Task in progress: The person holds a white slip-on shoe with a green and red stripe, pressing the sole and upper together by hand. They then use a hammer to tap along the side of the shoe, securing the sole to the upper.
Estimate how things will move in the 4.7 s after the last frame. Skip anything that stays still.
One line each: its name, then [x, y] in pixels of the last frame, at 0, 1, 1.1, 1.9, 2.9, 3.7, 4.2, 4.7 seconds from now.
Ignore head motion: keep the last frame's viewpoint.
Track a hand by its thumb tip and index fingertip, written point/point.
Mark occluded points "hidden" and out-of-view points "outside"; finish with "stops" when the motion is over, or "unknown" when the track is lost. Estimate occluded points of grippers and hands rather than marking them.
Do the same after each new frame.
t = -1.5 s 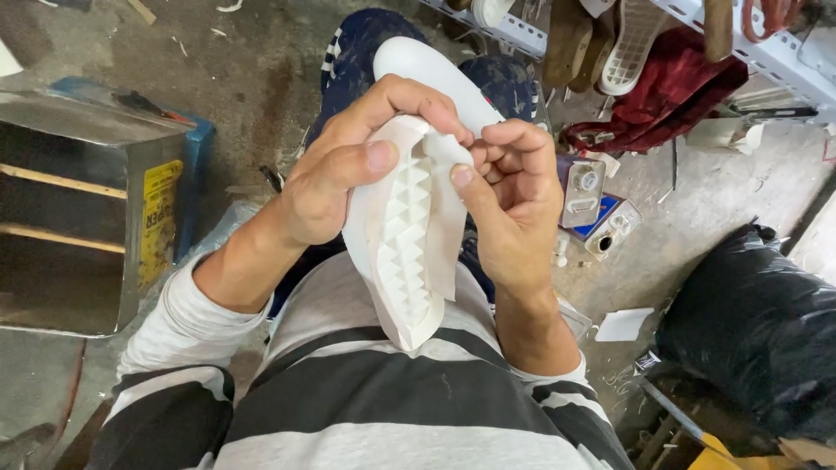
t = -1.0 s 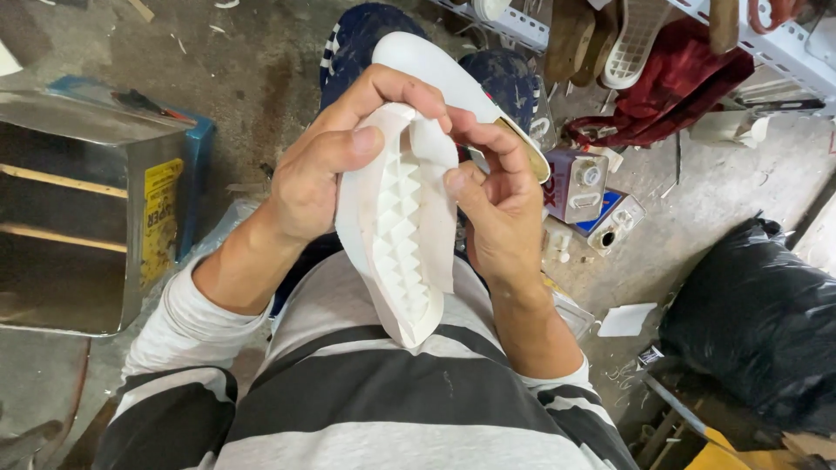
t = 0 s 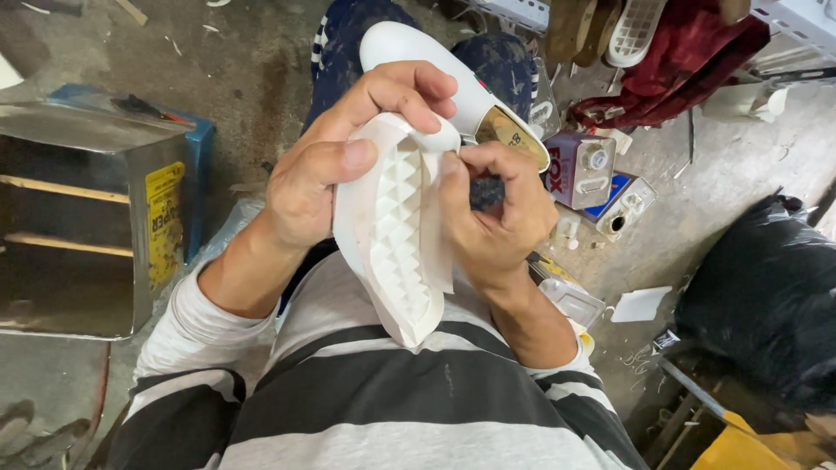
white rubber shoe sole: [400, 238] [394, 236] [392, 237] [383, 232] [390, 219] [377, 232] [355, 235] [345, 267]
white striped slip-on shoe upper: [460, 91] [460, 91] [460, 91] [460, 91] [460, 91] [590, 94] [460, 266] [460, 315]
pale pink paper strip: [436, 209] [433, 213] [431, 214] [420, 207] [428, 162] [417, 205] [407, 141] [413, 163]
pale pink paper strip: [355, 225] [350, 226] [348, 226] [342, 220] [351, 204] [331, 229] [375, 258] [354, 278]
left hand: [364, 156]/[427, 132] [359, 159]/[424, 126] [353, 156]/[420, 124] [341, 150]/[400, 119] [355, 132]/[412, 104] [321, 156]/[383, 104] [339, 186]/[393, 120] [335, 225]/[406, 149]
right hand: [456, 154]/[470, 154] [450, 166]/[445, 153] [438, 179]/[443, 155] [433, 223]/[397, 198] [419, 165]/[450, 122] [592, 177]/[619, 143] [479, 323]/[520, 250] [480, 328]/[517, 251]

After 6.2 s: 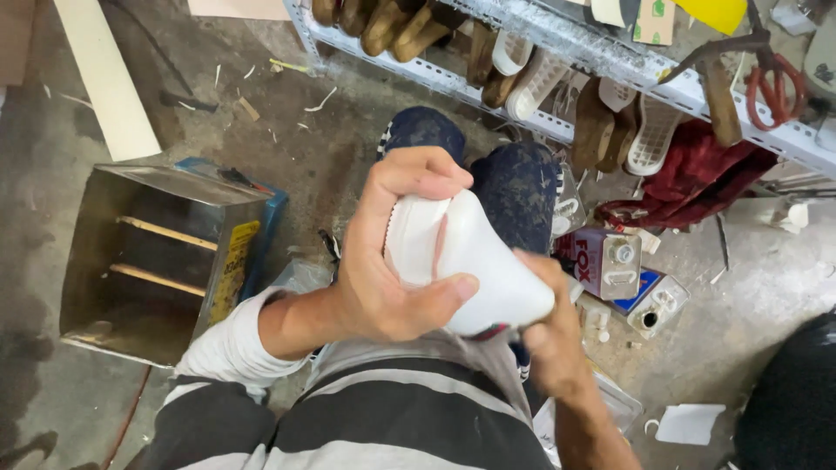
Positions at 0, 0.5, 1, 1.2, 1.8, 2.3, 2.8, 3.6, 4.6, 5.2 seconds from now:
white rubber shoe sole: [411, 248] [493, 303] [509, 283] [507, 282] [495, 282] [483, 267] [508, 224] [486, 211] [492, 181] [475, 205]
white striped slip-on shoe upper: [490, 274] [513, 229] [530, 195] [531, 194] [524, 189] [517, 181] [488, 174] [470, 149] [511, 95] [505, 125]
pale pink paper strip: hidden [496, 277] [508, 256] [504, 256] [491, 258] [460, 236] [474, 210] [469, 191] hidden hidden
pale pink paper strip: [439, 242] [542, 291] [547, 265] [540, 265] [523, 259] [510, 254] hidden hidden hidden hidden
left hand: [470, 280]/[447, 187] [491, 302]/[515, 256] [504, 293]/[517, 239] [504, 291]/[516, 236] [491, 282]/[504, 238] [482, 279]/[477, 217] [463, 291]/[451, 226] [455, 275]/[441, 238] [489, 198]/[483, 153] [474, 216]/[462, 175]
right hand: [532, 331]/[521, 260] [487, 152]/[476, 186] [512, 334]/[571, 253] [499, 294]/[546, 262] [497, 283]/[532, 279] [501, 311]/[548, 171] [508, 230]/[539, 141] [481, 211]/[512, 142] [485, 229]/[542, 135] [476, 217]/[489, 173]

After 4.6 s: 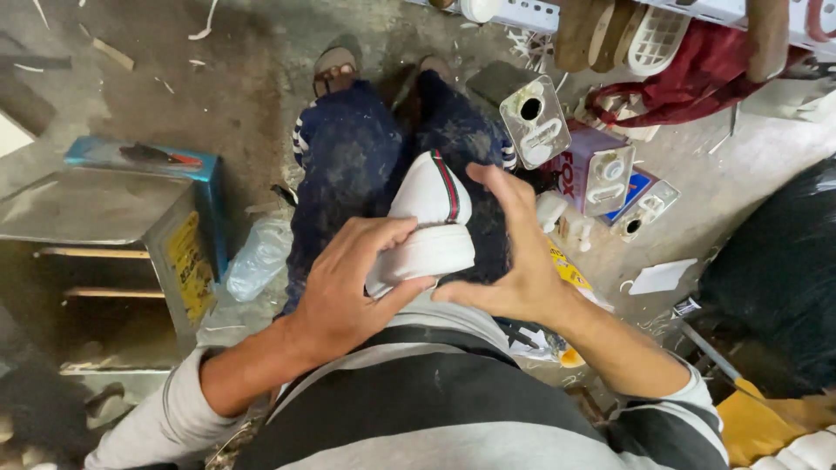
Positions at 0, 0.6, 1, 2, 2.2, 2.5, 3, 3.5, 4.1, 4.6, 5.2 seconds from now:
white rubber shoe sole: [428, 255] [415, 271] [446, 298] [432, 279] [430, 278] [415, 298] [424, 287] [448, 255] [449, 267] [448, 229] [443, 204]
white striped slip-on shoe upper: [428, 196] [418, 201] [431, 234] [422, 211] [418, 211] [418, 226] [427, 221] [438, 194] [441, 197] [437, 174] [439, 158]
left hand: [428, 273]/[413, 220] [416, 283]/[393, 238] [450, 320]/[441, 278] [433, 301]/[423, 251] [424, 300]/[414, 251] [416, 275]/[407, 249] [429, 292]/[419, 246] [452, 271]/[431, 236] [447, 281]/[435, 246] [456, 227]/[433, 209] [457, 209]/[425, 185]
right hand: [430, 301]/[491, 168] [418, 288]/[428, 222] [443, 303]/[465, 261] [449, 288]/[459, 248] [439, 289]/[453, 249] [424, 286]/[442, 241] [435, 293]/[449, 239] [455, 272]/[480, 240] [465, 277]/[477, 244] [454, 244]/[479, 215] [448, 229]/[476, 182]

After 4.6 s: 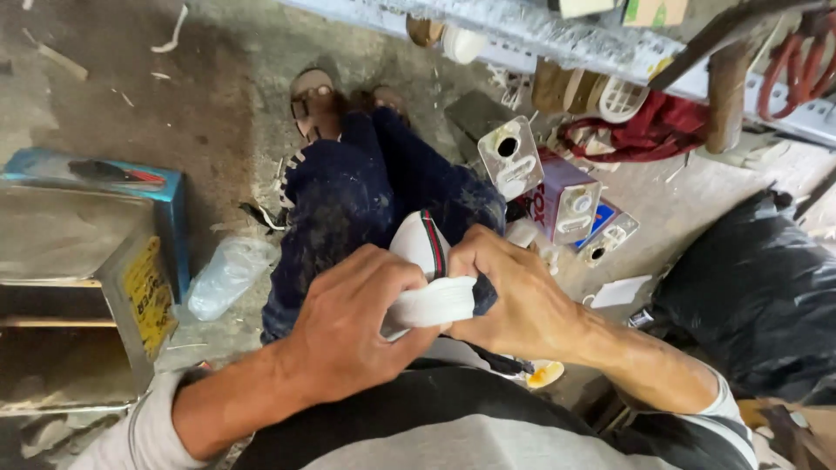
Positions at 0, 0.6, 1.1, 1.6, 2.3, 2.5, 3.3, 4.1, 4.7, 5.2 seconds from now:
white rubber shoe sole: [431, 304] [427, 277] [422, 288] outside [404, 320] [398, 322] [423, 320] [396, 315] [409, 311] [399, 316]
white striped slip-on shoe upper: [421, 244] [422, 226] [428, 239] [428, 456] [394, 291] [390, 289] [417, 285] [362, 278] [395, 276] [396, 288]
pale pink paper strip: hidden hidden hidden hidden hidden hidden [473, 280] [478, 285] [494, 340] outside
left hand: [440, 308]/[416, 290] [442, 287]/[408, 259] [448, 296]/[411, 225] outside/[428, 434] [350, 340]/[324, 317] [350, 331]/[326, 295] [399, 334]/[419, 277] [421, 299]/[460, 270] [401, 325]/[417, 258] [385, 323]/[389, 273]
right hand: [436, 313]/[463, 287] [431, 301]/[461, 251] [437, 304]/[422, 213] outside/[438, 439] [465, 293]/[461, 265] [448, 308]/[459, 276] [510, 276]/[504, 257] [508, 275]/[529, 275] [522, 347]/[515, 346] outside

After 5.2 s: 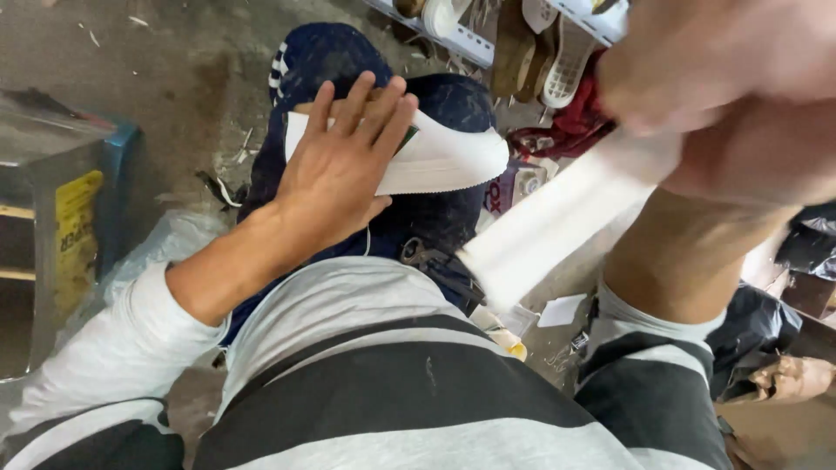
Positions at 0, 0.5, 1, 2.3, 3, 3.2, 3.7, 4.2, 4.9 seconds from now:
white rubber shoe sole: [405, 176] [390, 171] [398, 184] [341, 185] [377, 178] [374, 184] [371, 202] [392, 293] [419, 311]
white striped slip-on shoe upper: [405, 141] [382, 129] [392, 145] [348, 141] [383, 144] [379, 151] [390, 157] [408, 201] [443, 208]
pale pink paper strip: hidden hidden hidden [374, 155] [441, 146] [433, 156] [316, 180] [413, 263] [458, 228]
left hand: [383, 204]/[408, 101] [350, 195]/[359, 100] [351, 189]/[360, 114] [269, 212]/[233, 156] [398, 168]/[438, 112] [395, 193]/[431, 116] [327, 216]/[305, 162] [399, 298]/[386, 229] [436, 299]/[441, 256]
right hand: [714, 26]/[662, 88] [504, 125]/[535, 26] [471, 173]/[494, 109] [414, 180]/[446, 110] [449, 173]/[461, 140] [442, 187]/[458, 149] [367, 214]/[371, 161] [410, 268]/[411, 260] [434, 317]/[465, 284]

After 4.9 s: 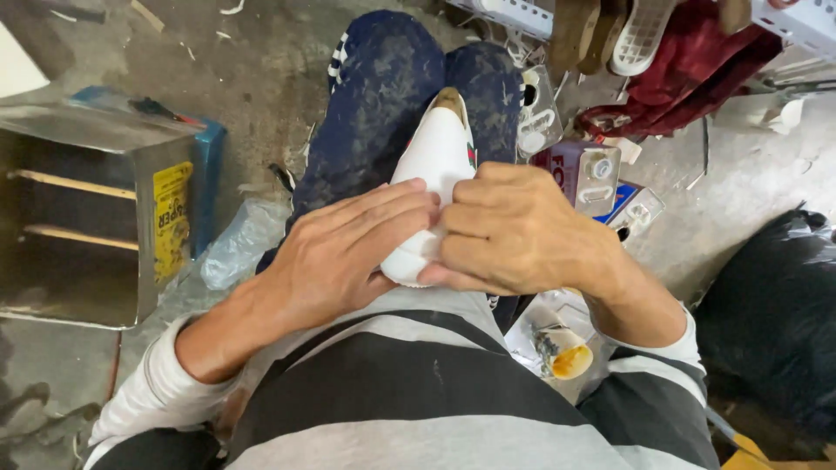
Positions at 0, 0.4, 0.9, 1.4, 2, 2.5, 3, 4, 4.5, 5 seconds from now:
white rubber shoe sole: [408, 270] [403, 235] [381, 218] [387, 187] [416, 159] [408, 168] [401, 181] [430, 150] [443, 157] [443, 157]
white striped slip-on shoe upper: [434, 163] [417, 154] [396, 140] [388, 133] [418, 114] [417, 125] [415, 135] [432, 112] [448, 119] [448, 119]
pale pink paper strip: [452, 186] [481, 172] [431, 161] [588, 33] hidden hidden hidden hidden hidden hidden
left hand: [429, 261]/[432, 214] [382, 238]/[378, 184] [368, 232]/[364, 174] [346, 218]/[329, 166] [364, 181]/[350, 130] [374, 183]/[381, 117] [378, 194]/[383, 123] [422, 172]/[436, 86] [426, 160]/[451, 98] [433, 130]/[458, 100]
right hand: [418, 275]/[461, 247] [505, 129]/[504, 180] [453, 116]/[396, 150] [544, 18]/[523, 65] [526, 67]/outside [429, 166]/[434, 144] [418, 169]/[432, 163] [501, 169]/[552, 89] [485, 161]/[507, 111] [481, 153]/[514, 138]

